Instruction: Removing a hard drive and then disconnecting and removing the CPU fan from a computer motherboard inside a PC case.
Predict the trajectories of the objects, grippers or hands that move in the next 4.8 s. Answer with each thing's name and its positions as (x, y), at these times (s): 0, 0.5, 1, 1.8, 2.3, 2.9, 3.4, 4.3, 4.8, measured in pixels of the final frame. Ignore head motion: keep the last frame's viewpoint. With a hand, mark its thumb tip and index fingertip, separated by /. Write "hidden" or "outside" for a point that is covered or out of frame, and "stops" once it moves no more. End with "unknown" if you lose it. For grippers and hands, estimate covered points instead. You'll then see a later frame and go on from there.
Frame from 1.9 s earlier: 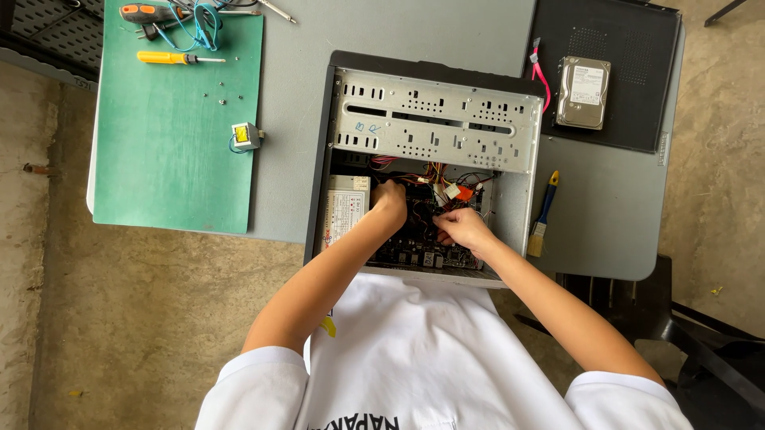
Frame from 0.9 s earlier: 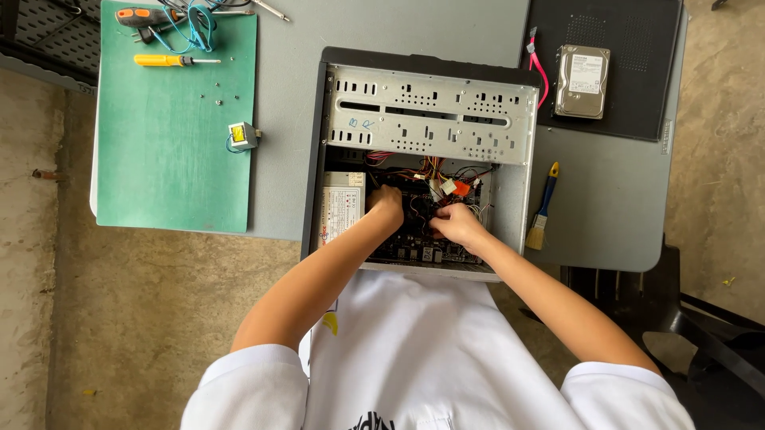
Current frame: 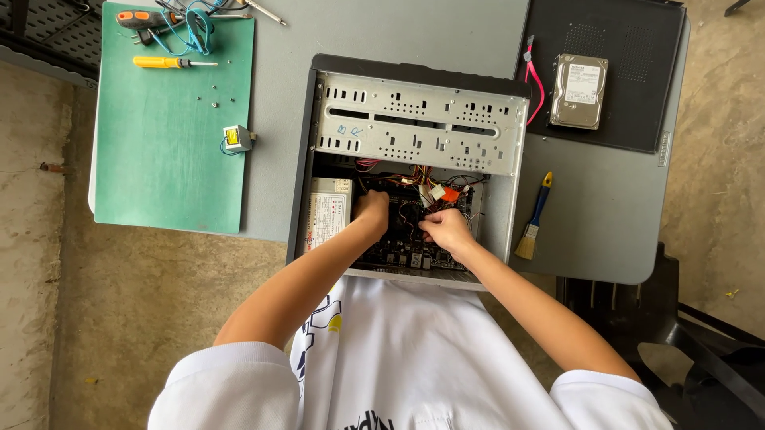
black CPU fan with heatsink: (404, 219) (404, 219) (404, 219) (404, 219) (407, 219) (407, 221) (410, 221) (427, 222) (409, 209)
left hand: (375, 225)/(377, 217) (373, 226)/(380, 216) (376, 218)/(377, 211) (398, 215)/(392, 215) (399, 217)/(389, 208) (401, 209)/(385, 201) (406, 211)/(398, 192) (401, 226)/(412, 202) (396, 217)/(403, 202)
right hand: (420, 225)/(424, 219) (420, 225)/(424, 218) (428, 224)/(429, 216) (429, 222)/(431, 218) (428, 219)/(427, 223) (433, 225)/(430, 230) (437, 222)/(440, 230) (449, 224)/(456, 221) (516, 204)/(510, 197)

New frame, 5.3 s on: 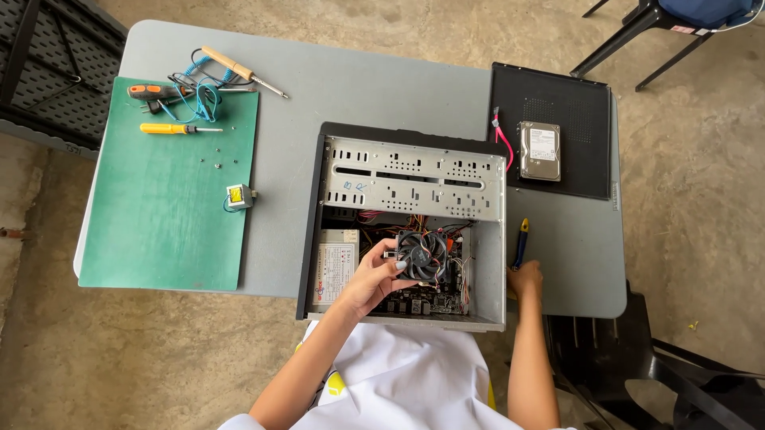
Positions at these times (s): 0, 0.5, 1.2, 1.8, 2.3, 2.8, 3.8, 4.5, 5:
black CPU fan with heatsink: (420, 256) (418, 255) (416, 251) (422, 263) (425, 279) (420, 263) stops
blue and yellow paintbrush: (520, 253) (524, 260) (466, 268) (524, 261) (459, 244) (453, 261) (495, 314) (488, 305) (480, 292)
left hand: (404, 263)/(405, 248) (402, 261)/(404, 250) (402, 267)/(391, 246) (411, 275)/(404, 249) (410, 283)/(415, 263) (403, 267)/(409, 249) (414, 272)/(393, 259) (418, 282)/(400, 263) (415, 283)/(398, 262)
right hand: (503, 263)/(526, 268) (514, 263)/(525, 269) (428, 285)/(445, 276) (492, 253)/(492, 252) (425, 248)/(431, 253) (432, 270)/(439, 274) (454, 269)/(460, 269) (448, 265)/(451, 270) (441, 264)/(447, 266)

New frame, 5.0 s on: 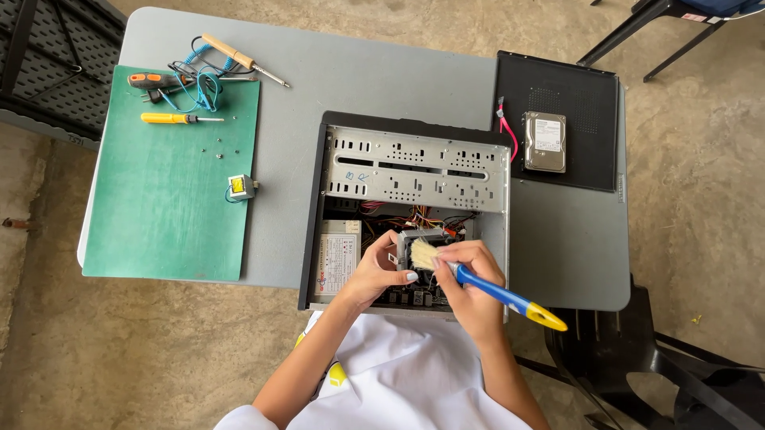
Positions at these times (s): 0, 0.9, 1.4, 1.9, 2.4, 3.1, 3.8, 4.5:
black CPU fan with heatsink: (422, 254) (422, 253) (423, 254) (419, 248) (414, 244) (417, 252) (420, 252) (413, 242)
blue and yellow paintbrush: (482, 284) (489, 295) (472, 295) (478, 298) (500, 300) (486, 290) (485, 285) (467, 295)
left hand: (417, 276)/(400, 255) (415, 269)/(398, 252) (415, 270)/(399, 252) (408, 262)/(395, 249) (403, 255)/(391, 245) (409, 262)/(395, 249) (413, 266)/(397, 251) (416, 263)/(396, 247)
right hand: (443, 256)/(449, 259) (444, 264)/(449, 267) (433, 268)/(438, 272) (436, 274)/(442, 277) (461, 263)/(465, 271) (442, 267)/(449, 271) (443, 257)/(449, 263) (429, 254)/(436, 263)

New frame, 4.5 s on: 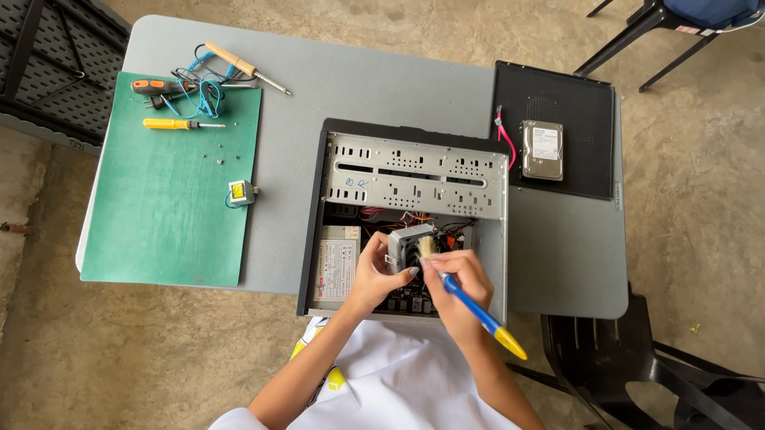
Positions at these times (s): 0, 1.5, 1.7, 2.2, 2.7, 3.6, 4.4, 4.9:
black CPU fan with heatsink: (412, 248) (414, 253) (414, 253) (411, 252) (418, 264) (425, 271) (425, 272) (418, 263)
blue and yellow paintbrush: (467, 301) (478, 291) (503, 294) (485, 290) (490, 278) (512, 296) (494, 304) (482, 310)
left hand: (415, 270)/(396, 253) (413, 266)/(395, 254) (406, 262)/(390, 254) (406, 265)/(390, 255) (414, 277)/(397, 260) (414, 278)/(402, 264) (419, 282)/(406, 265) (412, 269)/(400, 261)
right hand: (429, 260)/(436, 269) (438, 263)/(444, 268) (463, 257)/(465, 264) (443, 264)/(449, 270) (450, 257)/(457, 269) (469, 254)/(472, 277) (452, 267)/(452, 295) (444, 271)/(444, 295)

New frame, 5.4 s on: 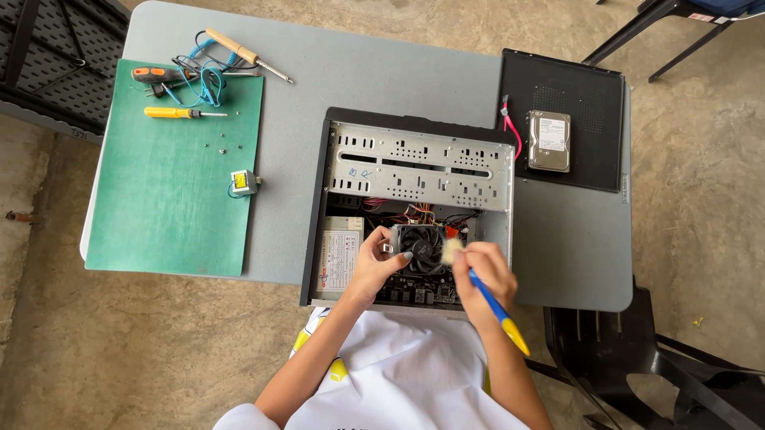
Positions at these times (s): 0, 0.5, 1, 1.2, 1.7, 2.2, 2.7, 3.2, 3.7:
black CPU fan with heatsink: (420, 248) (418, 250) (422, 244) (425, 249) (424, 264) (412, 250) (407, 247) stops
blue and yellow paintbrush: (484, 295) (490, 301) (480, 262) (470, 262) (477, 261) (525, 280) (471, 303) (483, 299) (476, 288)
left hand: (409, 255)/(395, 250) (411, 258)/(396, 249) (413, 262)/(396, 245) (417, 272)/(398, 245) (426, 275)/(418, 230) (413, 250)/(403, 235) (412, 248)/(398, 233) (412, 248)/(399, 232) (405, 245)/(399, 234)
right hand: (457, 257)/(458, 277) (450, 262)/(450, 284) (465, 252)/(453, 260) (443, 258)/(442, 272) (430, 267)/(443, 266) (497, 263)/(480, 262) (445, 273)/(438, 282) (452, 273)/(443, 286) (442, 272)/(434, 281)

